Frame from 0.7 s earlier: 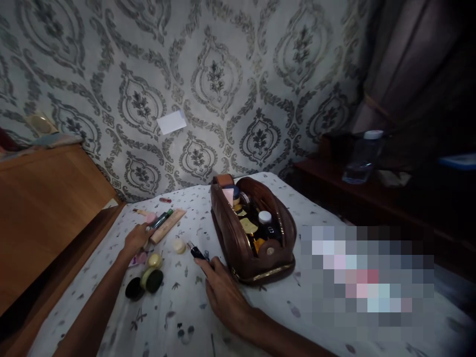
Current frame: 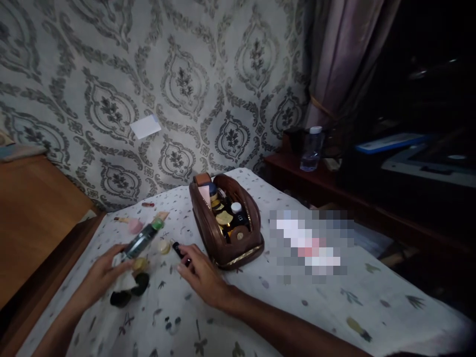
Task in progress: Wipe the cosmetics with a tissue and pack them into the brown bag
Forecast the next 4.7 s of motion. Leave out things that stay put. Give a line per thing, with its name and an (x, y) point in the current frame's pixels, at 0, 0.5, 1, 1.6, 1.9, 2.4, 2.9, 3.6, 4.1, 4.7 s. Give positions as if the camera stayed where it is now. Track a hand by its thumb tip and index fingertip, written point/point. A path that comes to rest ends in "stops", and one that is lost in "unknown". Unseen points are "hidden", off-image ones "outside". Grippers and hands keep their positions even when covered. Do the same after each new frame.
dark green bottle with green cap: (142, 241) (175, 293) (187, 293) (172, 301) (167, 312) (166, 311) (171, 310) (167, 316) (182, 307) (171, 319)
white tissue: (126, 282) hidden hidden (144, 314) (129, 313) hidden hidden hidden hidden hidden
left hand: (133, 256)/(133, 247) (152, 286)/(151, 272) (187, 295)/(181, 286) (141, 310)/(151, 301) (125, 312)/(135, 301) (193, 283)/(190, 288) (151, 302)/(153, 312) (137, 311)/(140, 327) (174, 289)/(178, 295) (154, 311)/(153, 324)
right hand: (178, 266)/(176, 248) (190, 287)/(192, 284) (185, 297)/(190, 290) (183, 299)/(187, 284) (183, 304)/(186, 289) (184, 313)/(192, 296) (184, 315)/(188, 298) (182, 315)/(186, 300) (183, 313)/(184, 289) (185, 326)/(183, 294)

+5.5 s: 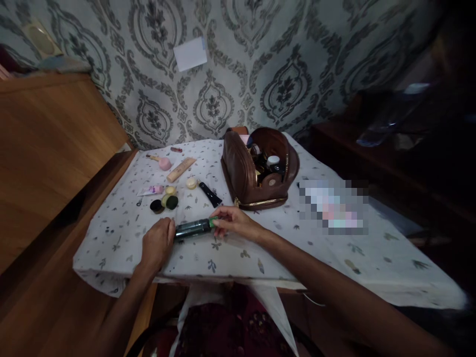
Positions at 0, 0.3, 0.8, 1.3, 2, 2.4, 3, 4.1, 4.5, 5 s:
dark green bottle with green cap: (193, 229) (200, 227) (200, 229) (195, 235) (212, 229) (198, 236) (202, 224) (195, 228) (204, 226) (198, 240)
white tissue: hidden hidden hidden hidden (213, 226) (185, 239) (186, 229) (176, 224) (198, 223) (187, 239)
left hand: (172, 222)/(171, 232) (191, 211)/(192, 215) (192, 222)/(190, 230) (178, 229)/(178, 238) (213, 226)/(213, 221) (192, 245)/(185, 233) (194, 231)/(188, 223) (177, 217)/(179, 226) (200, 222)/(204, 219) (191, 228)/(197, 222)
right hand: (212, 222)/(212, 222) (212, 224)/(213, 218) (213, 229)/(216, 222) (211, 231)/(211, 228) (213, 237)/(214, 227) (212, 236)/(209, 226) (215, 220)/(215, 214) (213, 222)/(211, 216) (213, 230)/(209, 219) (206, 234)/(209, 227)

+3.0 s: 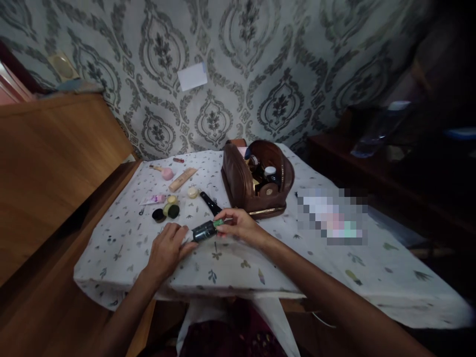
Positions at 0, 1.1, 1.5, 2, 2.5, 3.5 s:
dark green bottle with green cap: (202, 232) (196, 236) (205, 234) (198, 247) (196, 245) (232, 245)
white tissue: (187, 237) (177, 232) (199, 231) (188, 246) (174, 266) (219, 243)
left hand: (194, 239)/(189, 231) (179, 225)/(180, 234) (200, 230)/(204, 227) (191, 236)/(198, 229) (182, 228)/(199, 239) (225, 246)/(225, 231)
right hand: (215, 228)/(215, 222) (213, 230)/(212, 224) (213, 238)/(210, 226) (206, 241)/(210, 235) (217, 241)/(213, 231) (227, 245)/(226, 233)

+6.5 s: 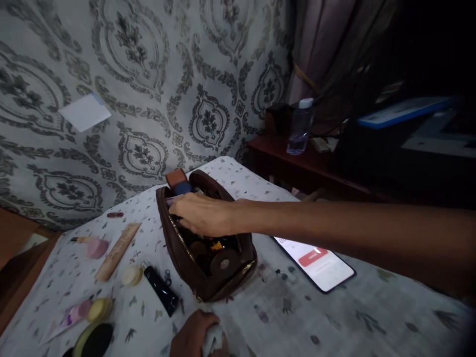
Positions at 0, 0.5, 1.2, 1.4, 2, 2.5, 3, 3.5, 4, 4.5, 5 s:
black cosmetic tube with silver cap: (161, 290) (161, 290) (151, 279) (151, 273) (159, 329) (165, 314) (170, 331) (155, 329) (160, 313) (161, 304) (153, 310)
dark green bottle with green cap: (176, 217) (179, 228) hidden hidden hidden hidden hidden hidden hidden hidden hidden
white tissue: hidden (212, 347) outside outside outside outside outside outside (131, 350) (139, 334) (122, 354)
right hand: (181, 220)/(179, 224) (188, 206)/(184, 213) (143, 338)/(138, 307) (149, 310)/(140, 289) outside/(133, 352) outside/(141, 332) outside/(146, 340) outside outside/(147, 343) outside/(152, 346) outside/(145, 325)

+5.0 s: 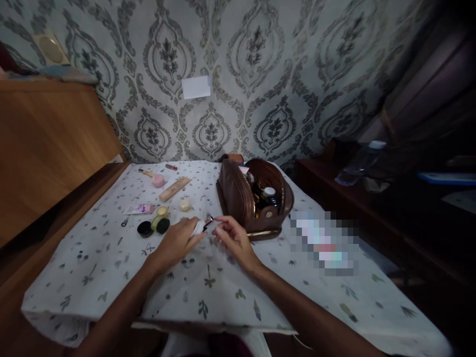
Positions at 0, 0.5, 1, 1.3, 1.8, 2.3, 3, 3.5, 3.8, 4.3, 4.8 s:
black cosmetic tube with silver cap: (205, 225) (200, 234) (195, 244) (187, 244) (189, 227) (195, 217) (192, 242) (186, 243) (191, 226) (197, 215) (193, 223)
white tissue: (199, 228) (206, 242) (172, 251) (156, 244) (184, 238) (202, 244) (175, 223) (156, 221) (161, 214) (205, 241) (194, 234)
left hand: (205, 232)/(199, 233) (209, 249)/(203, 240) (177, 252)/(172, 256) (166, 239)/(156, 256) (178, 218)/(190, 221) (209, 228)/(205, 225) (166, 196)/(172, 205) (138, 203)/(152, 211) (154, 208)/(155, 203) (213, 232)/(207, 224) (193, 208)/(191, 216)
right hand: (215, 228)/(213, 222) (209, 236)/(213, 238) (212, 233)/(216, 237) (207, 244)/(210, 243) (202, 249)/(208, 250) (208, 246)/(207, 245) (204, 253)/(204, 262) (204, 256)/(209, 260) (210, 244)/(212, 247) (209, 240)/(214, 241) (204, 246)/(211, 248)

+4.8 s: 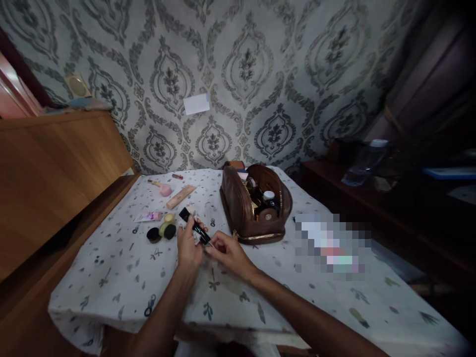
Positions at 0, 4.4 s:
white tissue: (196, 237) (241, 259)
left hand: (194, 213)/(193, 220) (252, 253)/(250, 268)
right hand: (205, 248)/(213, 250) (256, 249)/(260, 267)

